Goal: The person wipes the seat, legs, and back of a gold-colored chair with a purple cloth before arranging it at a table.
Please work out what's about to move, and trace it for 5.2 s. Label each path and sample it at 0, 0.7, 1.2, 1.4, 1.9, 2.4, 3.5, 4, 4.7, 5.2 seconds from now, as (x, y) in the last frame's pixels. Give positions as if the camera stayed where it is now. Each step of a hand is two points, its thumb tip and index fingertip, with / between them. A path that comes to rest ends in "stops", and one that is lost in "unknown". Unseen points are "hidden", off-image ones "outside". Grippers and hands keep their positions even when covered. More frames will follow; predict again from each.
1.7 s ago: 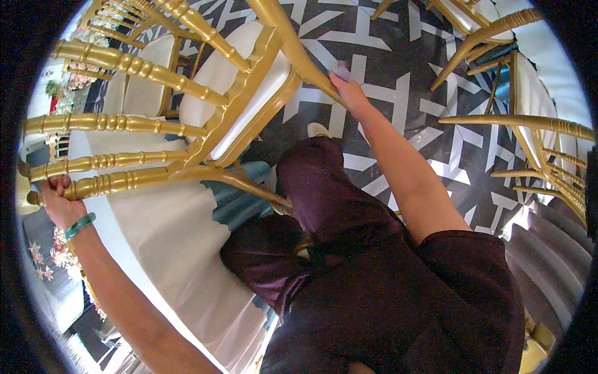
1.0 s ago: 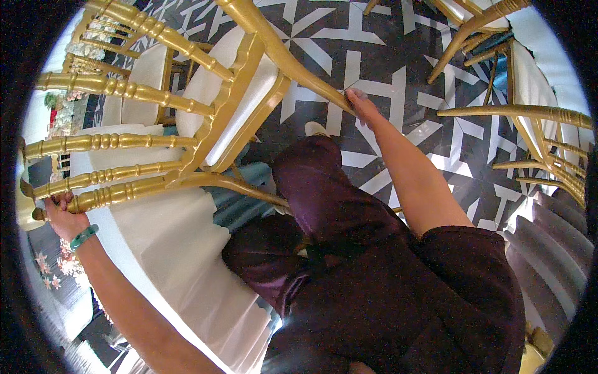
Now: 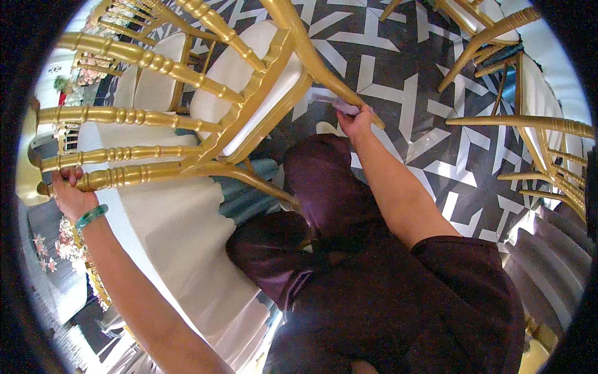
purple cloth: (336, 104) (321, 99) (354, 116) (332, 89) (336, 96) (356, 71) (314, 31) (283, 55) (285, 43) (290, 48)
gold chair with white seat: (238, 103) (235, 112) (234, 116) (239, 112) (236, 114) (232, 115) (203, 127) (188, 150) (200, 143) (197, 150)
left hand: (57, 169)/(63, 176) (57, 162)/(62, 168) (56, 167)/(61, 173) (60, 156)/(64, 162) (56, 163)/(61, 170) (57, 163)/(61, 169) (57, 163)/(60, 167) (54, 163)/(59, 165) (58, 155)/(65, 156) (55, 169)/(57, 166)
right hand: (361, 103)/(351, 99) (344, 91)/(329, 89) (365, 105)/(356, 102) (345, 86)/(336, 81) (348, 92)/(333, 91) (368, 67)/(353, 66) (300, 39)/(306, 33) (285, 86)/(276, 54) (300, 63)/(280, 32) (300, 69)/(284, 42)

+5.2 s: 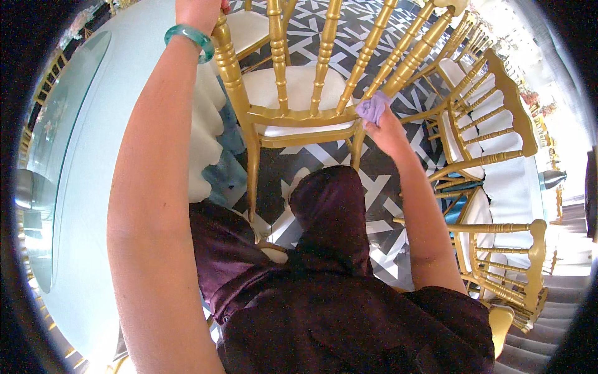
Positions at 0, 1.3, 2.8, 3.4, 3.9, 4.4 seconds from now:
purple cloth: (373, 108) (376, 101) (349, 106) (344, 125) (348, 108) (344, 117)
right hand: (367, 122)/(373, 102) (369, 116)/(376, 90) (344, 119)/(342, 104) (337, 137)/(347, 115) (344, 120)/(343, 106) (336, 128)/(325, 115)

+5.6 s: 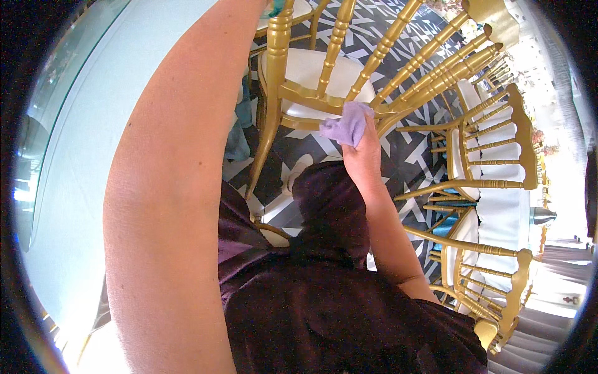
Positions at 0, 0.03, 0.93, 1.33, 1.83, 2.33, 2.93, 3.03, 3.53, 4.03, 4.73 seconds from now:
purple cloth: (347, 124) (344, 124) (312, 113) (286, 93) (326, 132) (371, 127) (298, 120) (292, 126) (444, 72) outside (535, 191)
gold chair with white seat: (325, 93) (325, 93) (323, 89) (325, 90) (324, 95) (329, 96) (326, 93) (324, 88) (344, 98) (333, 118) (335, 133)
left hand: outside outside outside outside outside outside outside outside outside outside (375, 152)/(379, 111)
right hand: (344, 133)/(356, 108) (341, 132)/(353, 106) (315, 130)/(322, 95) (287, 106)/(295, 79) (326, 140)/(328, 119) (394, 119)/(376, 102) (313, 106)/(296, 97) (309, 110)/(290, 105) (480, 88)/(456, 59) unknown

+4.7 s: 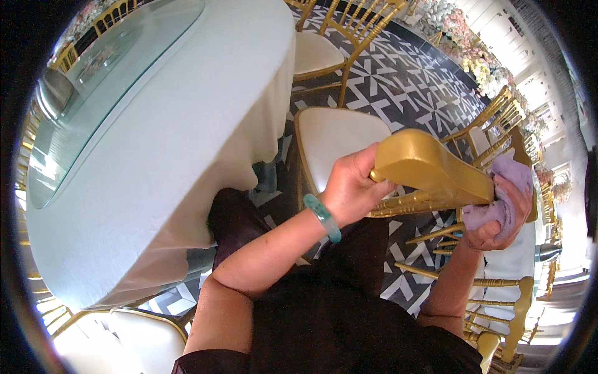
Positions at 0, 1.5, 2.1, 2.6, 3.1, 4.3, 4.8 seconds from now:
purple cloth: (505, 194) (522, 210) (512, 162) (501, 132) (499, 148) (497, 128) (470, 91)
gold chair with white seat: (374, 164) (379, 176) (362, 161) (365, 167) (377, 167) (387, 122) (416, 127)
left hand: (397, 179)/(401, 151) (307, 132)/(308, 144) (274, 159)/(278, 163) (275, 187)/(281, 192) (304, 228)/(294, 229) (305, 262)/(302, 257) (476, 183)/(455, 160)
right hand: (492, 222)/(503, 179) (499, 216)/(508, 204) (498, 139)/(497, 136) (504, 129)/(504, 119) (498, 152)/(500, 139) (499, 131)/(494, 120) (470, 97)/(467, 90)

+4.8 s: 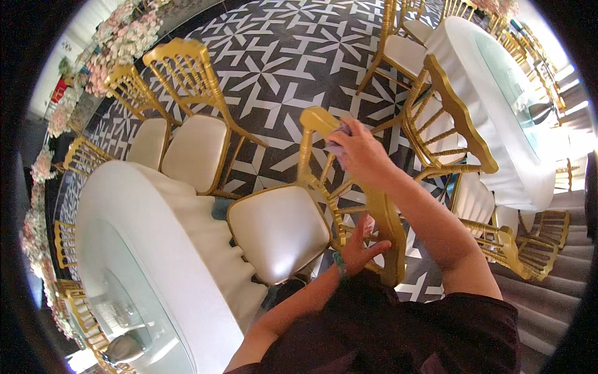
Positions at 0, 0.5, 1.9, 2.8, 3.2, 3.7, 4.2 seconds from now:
purple cloth: (337, 140) (303, 110) (267, 100) (358, 203) (354, 200) (362, 214) (376, 232)
gold chair with white seat: (313, 220) (305, 208) (301, 209) (301, 220) stops
gold chair with white seat: (394, 313) (394, 313) (394, 313) (374, 330) (363, 331) (326, 347) (303, 350)
left hand: (385, 246)/(364, 214) (386, 202)/(354, 190) (360, 218)/(337, 222) (436, 366)/(434, 361) (426, 361)/(420, 363) outside outside
right hand: (341, 151)/(334, 140) (304, 127)/(298, 118) (281, 121)/(276, 123) (355, 204)/(352, 207) (355, 202)/(350, 202) (362, 216)/(359, 217) (374, 238)/(367, 234)

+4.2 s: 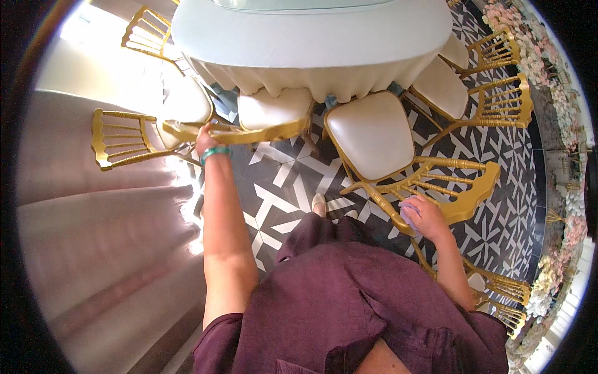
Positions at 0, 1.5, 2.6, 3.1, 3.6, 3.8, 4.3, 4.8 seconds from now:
purple cloth: (409, 213) (400, 213) hidden (188, 129) (179, 113) (176, 108) stops
gold chair with white seat: (266, 122) (189, 117) (166, 110) (163, 105) (159, 104) (145, 95) stops
gold chair with white seat: (168, 122) (168, 122) (168, 122) (168, 122) (168, 122) (164, 124) (155, 121) (155, 104)
left hand: (207, 123)/(209, 124) (226, 104)/(207, 116) (189, 149)/(185, 143) (154, 166)/(150, 164) (103, 168)/(101, 174) (104, 155)/(108, 158) (108, 147)/(109, 143) (115, 110)/(116, 110)
right hand: (408, 210)/(406, 206) (393, 204)/(399, 211) (174, 119)/(170, 109) (194, 125)/(178, 116) (196, 131)/(185, 113) (178, 123)/(171, 102) stops

